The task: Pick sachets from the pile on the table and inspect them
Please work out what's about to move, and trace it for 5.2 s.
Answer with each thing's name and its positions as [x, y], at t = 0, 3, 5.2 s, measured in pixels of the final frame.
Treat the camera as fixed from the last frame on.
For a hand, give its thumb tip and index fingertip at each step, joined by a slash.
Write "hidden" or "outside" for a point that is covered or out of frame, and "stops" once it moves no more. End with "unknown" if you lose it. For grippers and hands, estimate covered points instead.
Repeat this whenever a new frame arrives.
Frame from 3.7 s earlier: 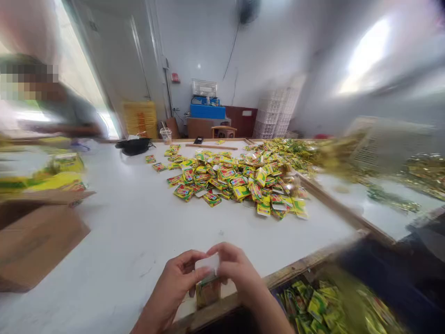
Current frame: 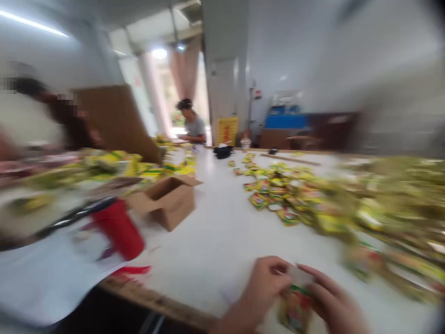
left hand: [299, 277]/[298, 273] [276, 307]/[278, 285] unknown

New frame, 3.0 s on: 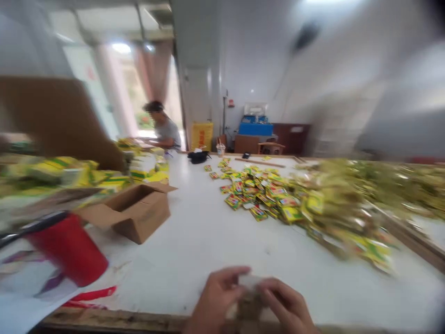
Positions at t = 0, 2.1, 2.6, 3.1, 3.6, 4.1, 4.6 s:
yellow-green sachet: hidden hidden hidden [290, 248] [274, 285] [278, 289] [279, 290]

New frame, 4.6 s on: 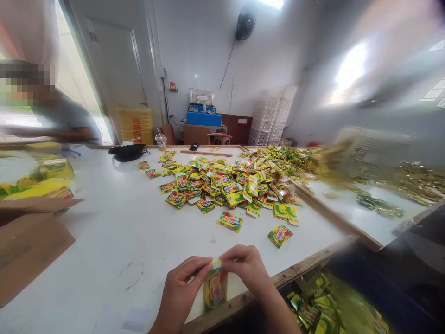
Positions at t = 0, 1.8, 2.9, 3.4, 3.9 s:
yellow-green sachet: [280, 236] [256, 236] [209, 286] [211, 285] [212, 289]
left hand: [211, 268]/[213, 258] [211, 282]/[212, 277] [199, 273]/[197, 253] [207, 266]/[209, 260] [205, 288]/[212, 278]
right hand: [222, 263]/[220, 259] [250, 248]/[248, 234] [221, 263]/[217, 250] [218, 262]/[218, 260] [219, 278]/[217, 274]

